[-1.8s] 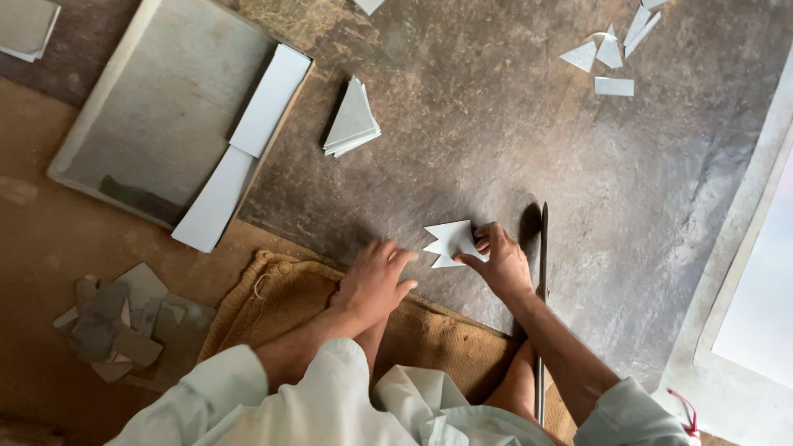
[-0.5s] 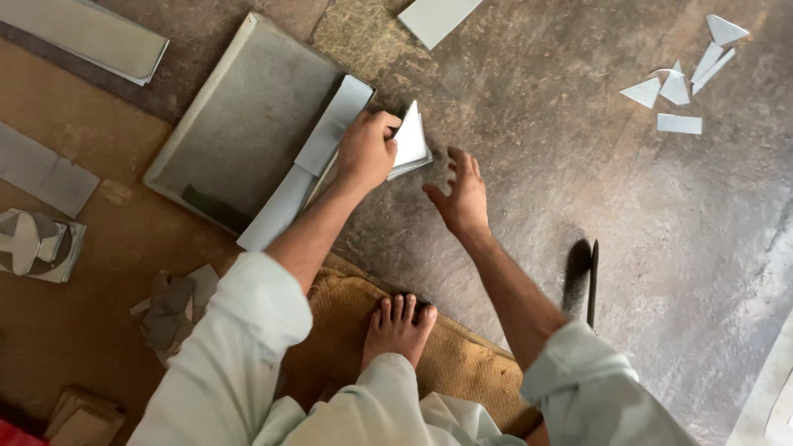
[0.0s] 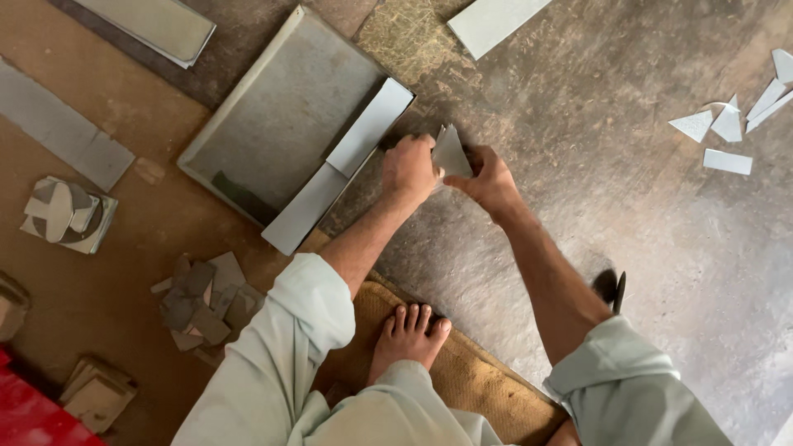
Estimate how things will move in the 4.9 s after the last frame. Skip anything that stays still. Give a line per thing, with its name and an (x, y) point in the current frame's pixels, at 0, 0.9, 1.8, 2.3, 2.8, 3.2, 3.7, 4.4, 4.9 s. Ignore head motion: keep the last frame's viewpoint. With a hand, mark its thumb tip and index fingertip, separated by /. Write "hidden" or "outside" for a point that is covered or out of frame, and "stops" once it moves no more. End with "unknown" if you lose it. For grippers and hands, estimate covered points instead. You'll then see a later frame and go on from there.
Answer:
thick stack of white triangular cards: (451, 154) (459, 205) (416, 221) (377, 213) (371, 212) (345, 205) stops
shallow metal tray with white strips: (295, 126) (295, 126) (295, 126) (295, 126) (295, 126) (285, 121) (253, 83) (218, 120) (218, 120)
left hand: (442, 165)/(433, 141) (449, 232)/(446, 179) (412, 228)/(406, 213) (372, 209)/(368, 194) (363, 209)/(350, 185) (327, 193)/(328, 185) (309, 150)/(301, 142) (347, 218)/(330, 186) (237, 298)/(224, 294)
right hand: (444, 181)/(468, 147) (453, 223)/(463, 187) (431, 228)/(408, 216) (396, 242)/(391, 205) (396, 228)/(386, 214) (393, 229)/(385, 212) (393, 230)/(385, 212) (375, 217)/(367, 190) (478, 279)/(486, 257)

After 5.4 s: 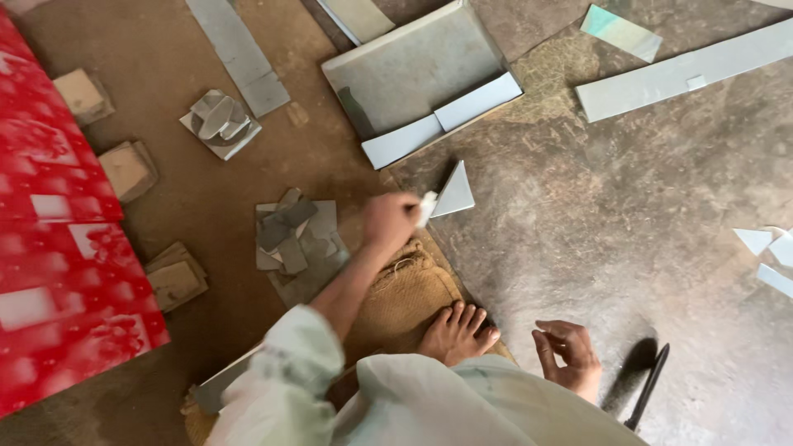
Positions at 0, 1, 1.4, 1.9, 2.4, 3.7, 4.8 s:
bunch of dark grey template pieces: (284, 228) (283, 230) (420, 295) (408, 279) (377, 243) (363, 232) (363, 232)
small pale template piece: (426, 207) (451, 199) stops
grey oval template piece: hidden hidden (280, 216) (280, 216) (292, 235) (346, 231) (388, 227)
left hand: (414, 213)/(415, 207) (281, 233)/(264, 223) (410, 307)/(399, 296) (289, 235)/(266, 227) (296, 256)/(273, 235) (340, 235)/(335, 232) (373, 232)/(349, 206)
right hand: (537, 332)/(543, 321) (524, 337)/(529, 329) (465, 314)/(463, 299) (417, 279)/(418, 264) (407, 252)/(419, 228) (521, 321)/(521, 310) outside

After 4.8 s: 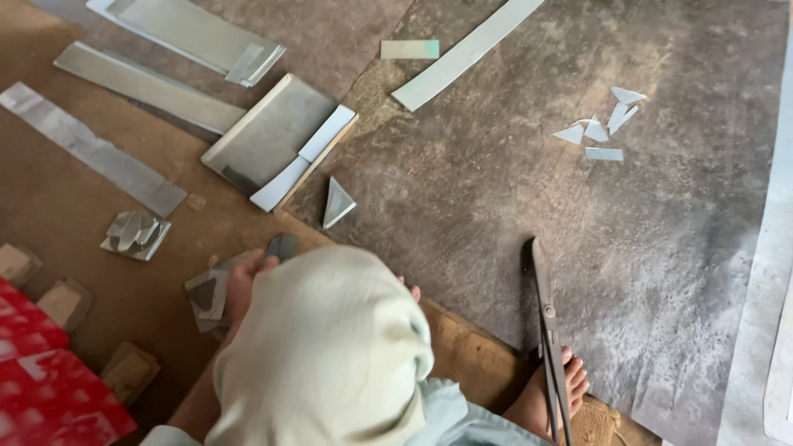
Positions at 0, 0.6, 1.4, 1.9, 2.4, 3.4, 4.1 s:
bunch of oval metal templates: (133, 230) (133, 230) (130, 217) (355, 212) (369, 213) (375, 222) (374, 223)
left hand: (275, 259)/(252, 251) (196, 240)/(195, 242) (118, 221)/(118, 228) (342, 196)/(335, 190) (362, 210)/(368, 182) (360, 199)/(367, 184) (357, 201)/(365, 187)
right hand: (559, 350)/(569, 349) (523, 265)/(532, 260) (456, 208)/(463, 176) (365, 232)/(359, 203) (368, 237)/(369, 211) (375, 232)/(371, 223) (375, 233)/(372, 222)

